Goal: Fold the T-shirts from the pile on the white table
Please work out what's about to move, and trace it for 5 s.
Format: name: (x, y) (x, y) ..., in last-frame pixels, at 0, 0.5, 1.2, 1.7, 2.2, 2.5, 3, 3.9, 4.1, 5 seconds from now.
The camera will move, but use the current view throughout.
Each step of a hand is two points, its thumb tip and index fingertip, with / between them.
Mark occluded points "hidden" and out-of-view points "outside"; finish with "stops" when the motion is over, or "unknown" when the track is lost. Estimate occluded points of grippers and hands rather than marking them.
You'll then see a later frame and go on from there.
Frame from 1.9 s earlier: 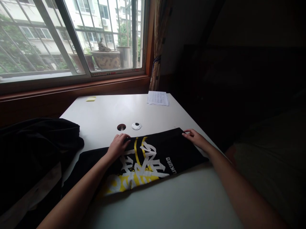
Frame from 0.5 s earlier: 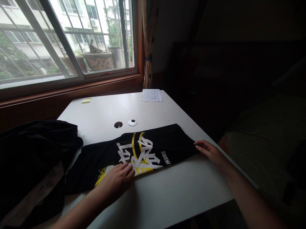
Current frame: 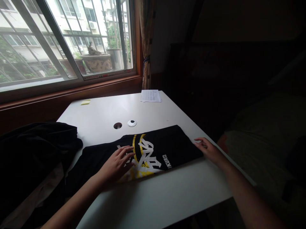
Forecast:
left hand: (133, 163)/(137, 155) (130, 158)/(134, 145) (151, 181)/(160, 165) (152, 186)/(162, 173) (156, 160)/(160, 149) (168, 154)/(171, 145) (171, 150)/(173, 142) (169, 148)/(171, 140) (168, 147)/(172, 140) (162, 162)/(165, 148)
right hand: (195, 144)/(194, 141) (197, 149)/(194, 143) (164, 143)/(161, 133) (171, 130)/(169, 124) (193, 145)/(194, 141) (199, 154)/(197, 149) (202, 159)/(203, 157) (184, 159)/(182, 156) (171, 165)/(170, 166) (195, 159)/(191, 147)

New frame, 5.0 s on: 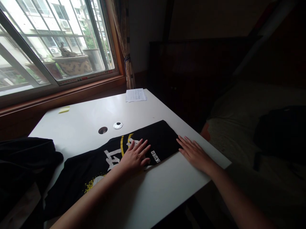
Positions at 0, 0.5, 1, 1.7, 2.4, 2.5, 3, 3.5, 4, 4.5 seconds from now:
black T-shirt with white and yellow print: (122, 159) (123, 160) (125, 161) (125, 159) (124, 159) (124, 159) (127, 159) stops
left hand: (149, 160)/(151, 146) (140, 156)/(141, 142) (114, 154)/(114, 141) (83, 158)/(83, 149) (78, 161)/(77, 155) (77, 162)/(75, 156) (74, 162)/(74, 154) (102, 162)/(99, 148) (93, 161)/(90, 149) (90, 160)/(88, 150)
right hand: (180, 150)/(176, 140) (142, 146)/(141, 135) (152, 133)/(153, 124) (158, 128)/(159, 121) (165, 128)/(171, 127) (165, 129)/(172, 130) (172, 124)/(174, 122) (146, 139)/(143, 130) (158, 129)/(159, 122) (160, 127)/(160, 122)

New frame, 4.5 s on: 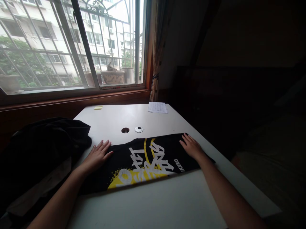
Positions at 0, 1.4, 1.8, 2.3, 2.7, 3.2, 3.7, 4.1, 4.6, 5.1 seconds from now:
black T-shirt with white and yellow print: (144, 162) (146, 161) (148, 160) (147, 162) (152, 161) (133, 163) (129, 167) (131, 170) (133, 168) (159, 169)
left hand: (111, 152)/(111, 143) (102, 148)/(105, 145) (106, 149)/(106, 147) (105, 150)/(103, 150) (107, 149)/(105, 149) (105, 150)/(106, 149) (105, 149)/(106, 149) (113, 158)/(111, 160) (111, 157)/(113, 151) (127, 161)/(128, 159)
right hand: (181, 141)/(181, 136) (189, 140)/(190, 137) (195, 145)/(202, 148) (199, 145)/(202, 147) (206, 144)/(208, 144) (139, 140)/(137, 135) (144, 171)/(140, 160) (162, 165)/(156, 155) (168, 165)/(168, 153) (172, 153)/(171, 150)

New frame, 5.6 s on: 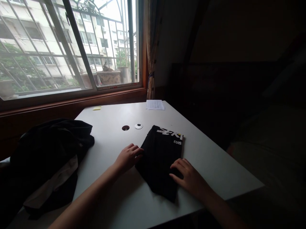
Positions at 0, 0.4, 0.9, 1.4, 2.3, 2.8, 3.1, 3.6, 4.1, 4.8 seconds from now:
left hand: (142, 156)/(144, 152) (137, 152)/(139, 154) (135, 154)/(135, 155) (134, 154)/(138, 153) (137, 157)/(141, 156) (137, 158)/(142, 156) (136, 156)/(139, 156) (135, 153)/(140, 148) (134, 155)/(137, 152) (135, 167)/(132, 170)
right hand: (174, 174)/(172, 170) (179, 172)/(176, 172) (181, 177)/(177, 177) (179, 178)/(177, 179) (174, 177)/(169, 171) (180, 174)/(174, 170) (184, 176)/(174, 170) (185, 169)/(180, 168) (186, 167)/(185, 166) (179, 189)/(176, 189)

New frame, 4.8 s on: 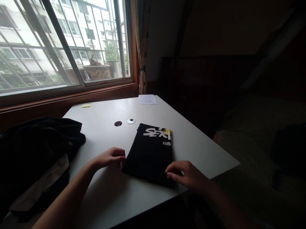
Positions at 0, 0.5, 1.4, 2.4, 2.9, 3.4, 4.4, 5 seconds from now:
black T-shirt with white and yellow print: (151, 155) (150, 155) (146, 155) (156, 136) (156, 136) (154, 138) (152, 139) (151, 140)
left hand: (127, 159)/(125, 163) (130, 165)/(131, 165) (131, 162)/(121, 167) (122, 146)/(125, 145) (127, 145)/(130, 143) (126, 147)/(127, 148) (123, 148)/(124, 148) (122, 158)/(127, 158)
right hand: (169, 175)/(166, 175) (163, 187)/(163, 180) (155, 182)/(149, 168) (157, 157)/(153, 147) (158, 154)/(154, 151) (161, 152)/(157, 151) (160, 153)/(156, 153) (159, 154)/(160, 156)

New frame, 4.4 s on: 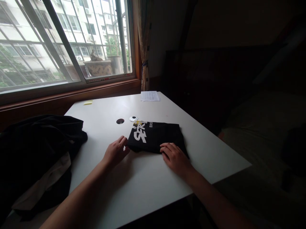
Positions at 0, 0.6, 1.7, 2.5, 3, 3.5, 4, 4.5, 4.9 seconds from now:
black T-shirt with white and yellow print: (155, 137) (155, 139) (151, 144) (149, 143) (151, 143) (154, 145) stops
left hand: (126, 147)/(126, 147) (124, 158)/(129, 157) (130, 167)/(126, 168) (147, 188)/(156, 160) (148, 188)/(156, 159) (140, 147)/(142, 137) (130, 135)/(129, 128) (121, 131)/(122, 129) (126, 134)/(125, 133)
right hand: (165, 153)/(160, 152) (164, 154)/(164, 156) (164, 153)/(167, 157) (162, 141)/(157, 135) (155, 130)/(155, 123) (159, 128)/(158, 122) (162, 127)/(161, 122) (169, 125)/(165, 122) (167, 125)/(163, 122)

